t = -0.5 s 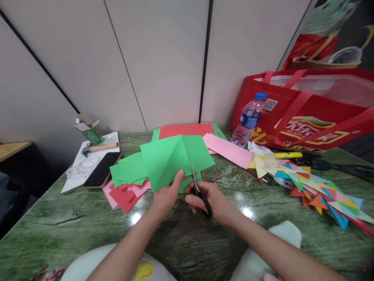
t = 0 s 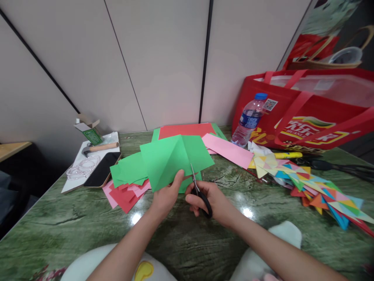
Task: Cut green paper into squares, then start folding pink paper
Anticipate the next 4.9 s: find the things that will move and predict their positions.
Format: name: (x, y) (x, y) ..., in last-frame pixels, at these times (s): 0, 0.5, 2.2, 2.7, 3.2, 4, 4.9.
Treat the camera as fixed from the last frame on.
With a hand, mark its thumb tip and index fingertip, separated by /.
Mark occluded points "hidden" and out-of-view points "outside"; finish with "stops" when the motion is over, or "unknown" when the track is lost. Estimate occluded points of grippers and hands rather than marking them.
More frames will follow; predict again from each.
black-handled scissors: (199, 194) (200, 193) (201, 192) (202, 190) (204, 189) stops
green paper sheet: (171, 161) (174, 163) (174, 162) (179, 164) stops
left hand: (181, 171)/(182, 173) (184, 175)/(182, 173) (185, 175)/(183, 174) (188, 178)/(189, 177) (188, 178)/(187, 175) (189, 178)/(189, 176) (187, 178)/(184, 174)
right hand: (185, 196)/(189, 198) (185, 197)/(186, 189) (186, 196)/(190, 194) (187, 197)/(189, 189) (187, 195)/(192, 191) (188, 193)/(193, 191) (190, 191)/(198, 199)

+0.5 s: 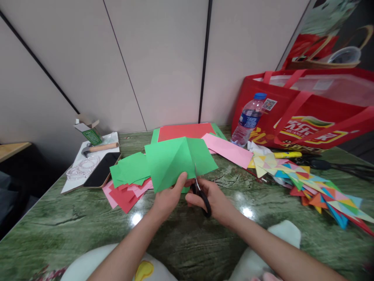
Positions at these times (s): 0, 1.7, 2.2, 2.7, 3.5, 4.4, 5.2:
black-handled scissors: (200, 193) (200, 192) (202, 190) (203, 189) (203, 188) (204, 187) (206, 180)
green paper sheet: (174, 163) (174, 162) (178, 164) (180, 165) (178, 165) (178, 164) (154, 156)
left hand: (183, 175)/(182, 173) (185, 175)/(183, 174) (188, 178)/(188, 177) (187, 178)/(187, 175) (188, 178)/(189, 176) (186, 178)/(184, 174) (158, 161)/(159, 161)
right hand: (184, 197)/(186, 189) (186, 196)/(189, 194) (186, 197)/(189, 189) (187, 194)/(192, 191) (187, 193)/(192, 191) (190, 191)/(197, 199) (195, 178)/(194, 179)

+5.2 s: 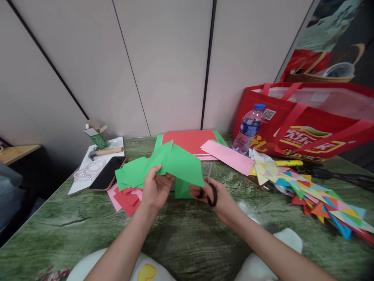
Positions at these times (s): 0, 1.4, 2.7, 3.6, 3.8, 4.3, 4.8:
black-handled scissors: (209, 185) (231, 170) (213, 195) (218, 180) (211, 184) (207, 182) (204, 185)
green paper sheet: (159, 160) hidden (190, 171) (143, 157) (138, 167) stops
green paper square: (186, 165) (208, 161) (202, 172) stops
right hand: (198, 182)/(197, 184) (219, 166)/(223, 164) (194, 193)/(196, 186) (212, 178)/(213, 171) (206, 188)/(208, 179) (209, 186)/(204, 185) (206, 189)/(205, 188)

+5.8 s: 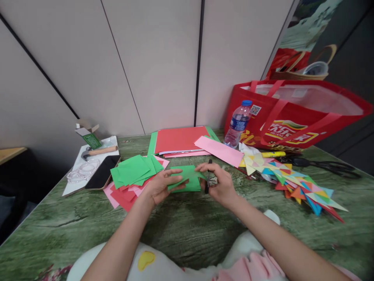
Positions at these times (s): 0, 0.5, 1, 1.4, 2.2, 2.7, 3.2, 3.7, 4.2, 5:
black-handled scissors: (208, 180) (215, 167) (211, 169) (204, 186) (205, 185) (204, 181) (204, 186) (205, 181) (198, 186) (203, 177)
green paper square: (186, 178) (186, 176) (177, 162) (181, 166) (182, 165) (182, 166) (182, 166) (183, 167) (136, 164) (137, 167)
creased green paper strip: (185, 186) (185, 186) (185, 186) (185, 186) (185, 186) (185, 186) (185, 186) (185, 186) (185, 186) (186, 175)
left hand: (182, 176)/(181, 170) (180, 172)/(176, 169) (174, 165)/(174, 162) (178, 168)/(178, 166) (179, 170)/(179, 168) (178, 169)/(179, 168) (179, 169)/(179, 169) (180, 170)/(180, 169) (142, 165)/(140, 164) (170, 164)/(170, 169)
right hand: (202, 179)/(201, 172) (202, 167)/(206, 161) (199, 169)/(200, 165) (188, 186)/(190, 183) (189, 186)/(192, 182) (189, 186)/(193, 180) (189, 189)/(191, 180) (191, 183)/(195, 180) (192, 193)/(191, 181) (197, 176)/(198, 176)

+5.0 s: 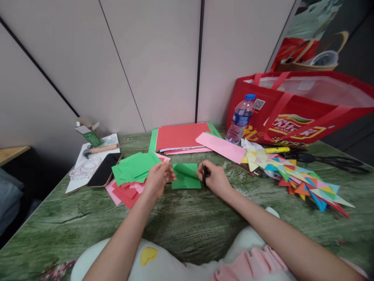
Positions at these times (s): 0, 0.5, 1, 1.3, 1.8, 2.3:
black-handled scissors: (205, 174) (204, 183) (210, 175) (214, 162) (229, 154) (228, 155)
creased green paper strip: (187, 172) (187, 166) (187, 170) (187, 166) (192, 155) (187, 155)
left hand: (171, 161)/(171, 166) (189, 172)/(189, 163) (178, 165)/(182, 162) (175, 162)/(175, 163) (165, 156)/(172, 157) (179, 162)/(185, 162)
right hand: (199, 173)/(199, 172) (191, 184)/(193, 179) (200, 163)/(196, 170) (203, 166)/(205, 162) (215, 155)/(220, 151) (213, 156)/(219, 152)

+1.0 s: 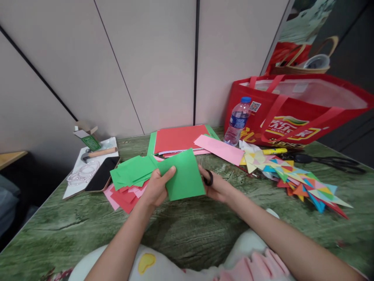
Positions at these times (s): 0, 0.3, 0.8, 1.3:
black-handled scissors: (209, 177) (213, 165) (227, 156) (226, 158)
creased green paper strip: (183, 175) (184, 170) (189, 159) (185, 160)
left hand: (176, 169)/(180, 165) (173, 166)/(174, 166) (163, 160)/(171, 160) (177, 165)/(183, 165)
right hand: (199, 166)/(195, 173) (202, 169)/(204, 165) (213, 157)/(219, 154) (211, 158)/(217, 154)

